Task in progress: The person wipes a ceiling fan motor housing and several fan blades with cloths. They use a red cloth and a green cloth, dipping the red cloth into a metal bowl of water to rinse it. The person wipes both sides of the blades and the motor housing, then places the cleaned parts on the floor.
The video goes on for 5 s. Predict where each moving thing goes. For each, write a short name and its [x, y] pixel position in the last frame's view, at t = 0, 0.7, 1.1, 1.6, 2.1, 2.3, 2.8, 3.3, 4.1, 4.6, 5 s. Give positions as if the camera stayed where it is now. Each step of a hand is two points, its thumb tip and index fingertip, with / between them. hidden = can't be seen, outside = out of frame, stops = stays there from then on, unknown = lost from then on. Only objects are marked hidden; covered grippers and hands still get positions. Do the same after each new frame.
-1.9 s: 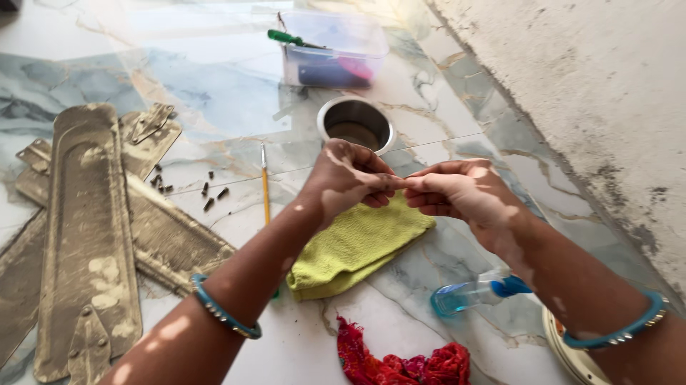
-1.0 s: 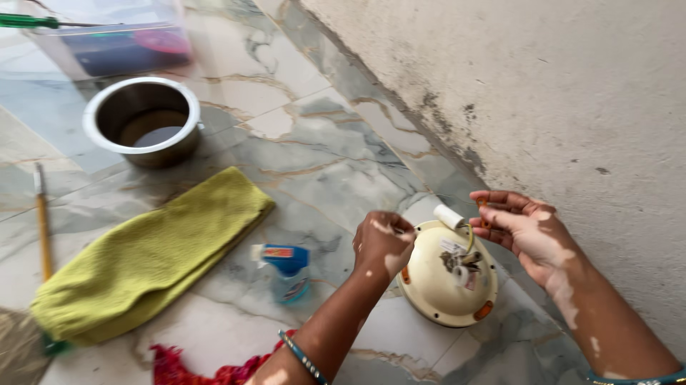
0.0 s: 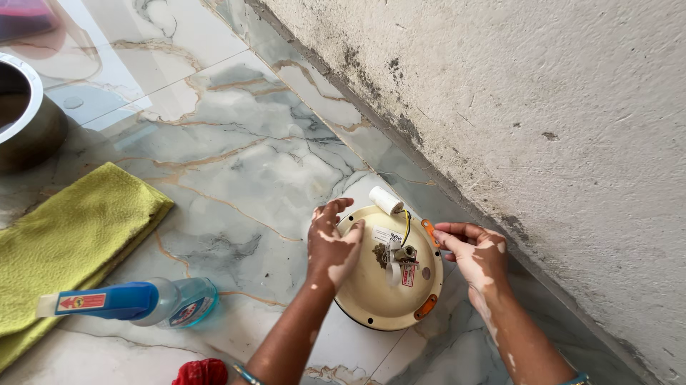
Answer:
small orange gasket: [431, 232] [397, 207] [396, 212] [395, 215] [394, 208] stops
white cylindrical capacitor: [386, 200] [354, 223] [357, 239] [354, 234] [350, 226] [350, 226] [357, 218] [450, 207] [428, 287] [419, 275] [413, 274]
left hand: [359, 225]/[353, 204] [360, 242]/[350, 224] [365, 221]/[346, 232] [369, 218]/[382, 210] [366, 216]/[369, 213] [356, 252]/[348, 222] [353, 234]/[359, 210] [369, 241]/[371, 203] [402, 302]/[404, 239] [407, 294]/[403, 241] [410, 295]/[403, 240]
right hand: [438, 234]/[437, 228] [408, 206]/[403, 202] [405, 205]/[400, 205] [408, 211]/[401, 208] [412, 206]/[405, 203] [413, 203]/[409, 198] [377, 218]/[368, 205] [439, 226]/[455, 195] [433, 295]/[424, 280] [425, 288]/[423, 260] [419, 290]/[418, 262]

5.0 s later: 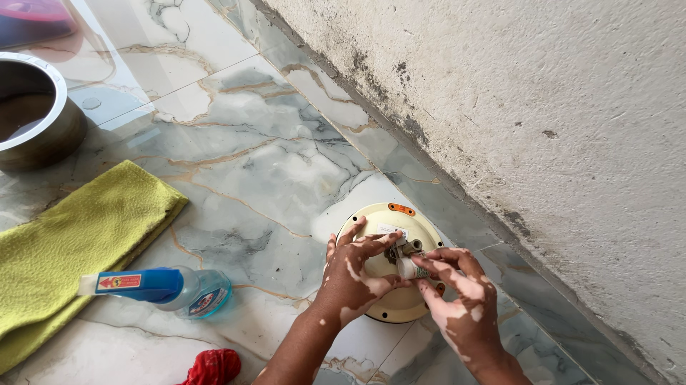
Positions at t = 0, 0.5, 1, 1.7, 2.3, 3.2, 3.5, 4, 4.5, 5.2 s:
white cylindrical capacitor: [413, 268] [396, 268] [394, 257] [394, 257] [394, 257] [394, 257] [394, 257] [394, 257] hidden hidden
blue spray bottle: [177, 290] [177, 290] [177, 290] [177, 290] [177, 290] [177, 290] [177, 290] [248, 153] [281, 164] [281, 164]
left hand: [409, 290]/[402, 237] [409, 291]/[400, 234] [388, 289]/[377, 262] [376, 281]/[362, 249] outside [92, 288]/[107, 257] [189, 284]/[195, 244] [150, 223]/[166, 201] [82, 248]/[98, 224] outside
right hand: [418, 285]/[417, 258] [414, 285]/[424, 249] [402, 291]/[420, 234] [439, 255]/[430, 221] [209, 213]/[193, 186] [16, 292]/[32, 191] [142, 291]/[200, 194] [197, 169]/[220, 152] [245, 170]/[276, 140] outside

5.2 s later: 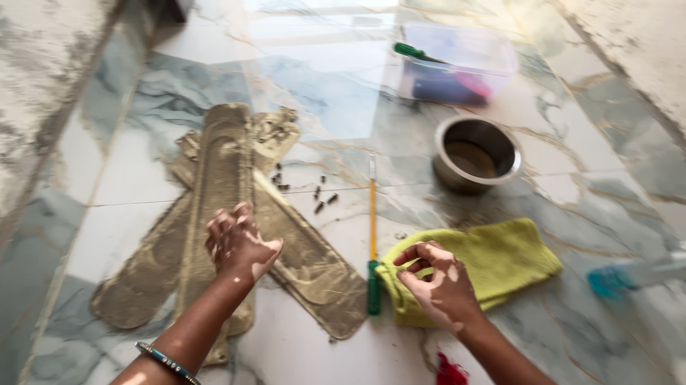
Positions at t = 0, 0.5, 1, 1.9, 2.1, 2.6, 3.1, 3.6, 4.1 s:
beige fan blade: [220, 214] [220, 214] [234, 221] [233, 204] [260, 194] [309, 210] [354, 263] [385, 269] [388, 278]
green cloth: [477, 265] [477, 265] [477, 265] [477, 265] [477, 265] [480, 265] [589, 275] [623, 296] [484, 301]
left hand: [281, 243]/[247, 212] [275, 248]/[193, 215] [248, 221]/[178, 217] [269, 227]/[222, 220] [280, 234]/[235, 212] [308, 275]/[267, 195] [336, 323]/[331, 227] [361, 323]/[365, 236] [378, 327]/[378, 247]
right hand: [401, 271]/[400, 264] [305, 272]/[304, 266] [269, 277]/[271, 266] [234, 288]/[234, 265] [257, 294]/[265, 273] [430, 295]/[446, 277] [638, 290]/[651, 290] [669, 283]/outside [474, 263]/[483, 240]

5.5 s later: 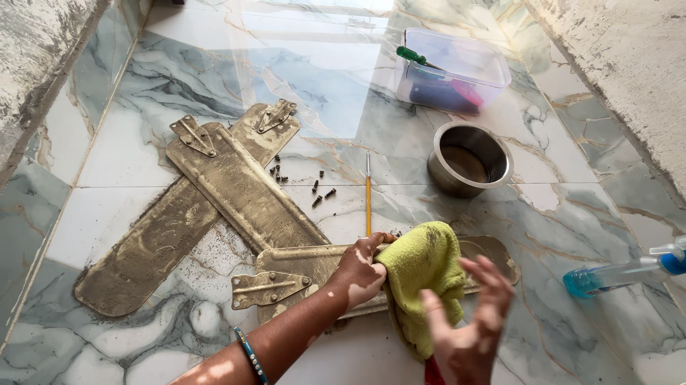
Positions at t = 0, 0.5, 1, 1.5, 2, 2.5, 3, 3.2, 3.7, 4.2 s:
beige fan blade: [381, 278] [382, 274] [384, 275] [389, 274] [392, 273] [391, 276] [399, 270] [400, 271] [379, 263] [368, 264]
green cloth: [422, 280] [410, 253] [312, 263] [325, 263] [402, 271] [431, 262] [369, 274] [377, 274] [362, 272] [426, 254]
left hand: [383, 267]/[395, 243] [290, 245]/[289, 233] [270, 266]/[268, 262] [280, 272]/[282, 267] [285, 271]/[273, 261] [288, 272]/[273, 263] [333, 336]/[327, 241] [341, 326]/[332, 233] [306, 317]/[294, 295] [305, 335]/[292, 243]
right hand: [423, 294]/[468, 264] [396, 276]/[409, 242] [290, 281]/[284, 249] [302, 289]/[293, 245] [387, 285]/[378, 243] [430, 265]/[422, 231] [363, 295]/[344, 248] [354, 304]/[349, 248] [357, 307]/[329, 255] [418, 274]/[407, 232]

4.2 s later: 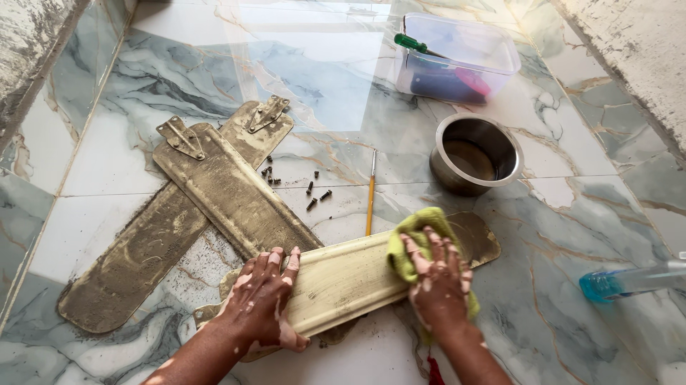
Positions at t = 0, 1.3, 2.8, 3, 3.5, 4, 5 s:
green cloth: [429, 260] [348, 303] [354, 269] [404, 251] [506, 259] [429, 278] [362, 282]
left hand: [301, 355]/[284, 255] [306, 353]/[285, 296] [304, 356]/[283, 311] [302, 360]/[289, 262] [301, 358]/[290, 252] [318, 350]/[299, 272] [320, 331]/[311, 324]
right hand: [422, 280]/[408, 235] [348, 327]/[324, 304] [354, 288]/[330, 258] [407, 273]/[386, 232] [496, 267]/[493, 223] [441, 298]/[422, 247] [367, 330]/[341, 278]

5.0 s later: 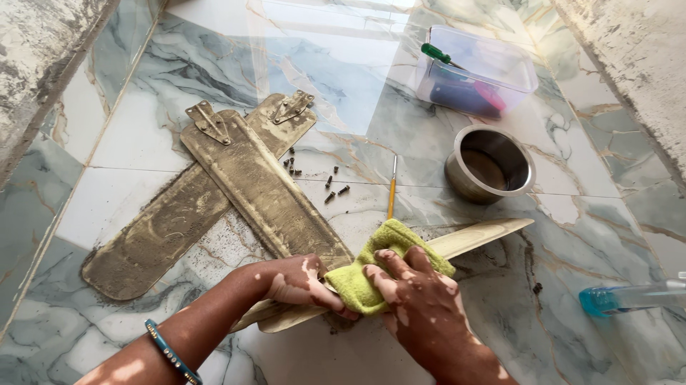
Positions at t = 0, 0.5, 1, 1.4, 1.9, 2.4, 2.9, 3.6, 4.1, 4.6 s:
beige fan blade: [386, 267] [378, 269] [421, 173] [496, 121] [553, 123] [565, 125] [585, 121] [577, 129] [568, 118] [584, 118]
green cloth: [386, 267] [434, 249] [491, 215] [517, 212] [511, 212] [516, 213] [525, 224] [468, 258] [637, 175] [594, 163]
left hand: [341, 309]/[328, 304] [348, 303]/[327, 300] [302, 147]/[309, 150] [462, 142]/[436, 105] [607, 144]/[550, 84] [670, 156]/[529, 55] [651, 162]/[532, 62] [662, 154]/[532, 56] [673, 136]/[532, 89] [636, 18]/outside
right hand: [387, 311]/[367, 262] [435, 272]/[421, 242] [497, 212]/[512, 184] [538, 191]/[540, 177] [534, 191]/[551, 189] [537, 194]/[539, 187] [533, 201]/[538, 194] [481, 243]/[490, 229] [654, 159]/[650, 128] [638, 136]/[633, 116]

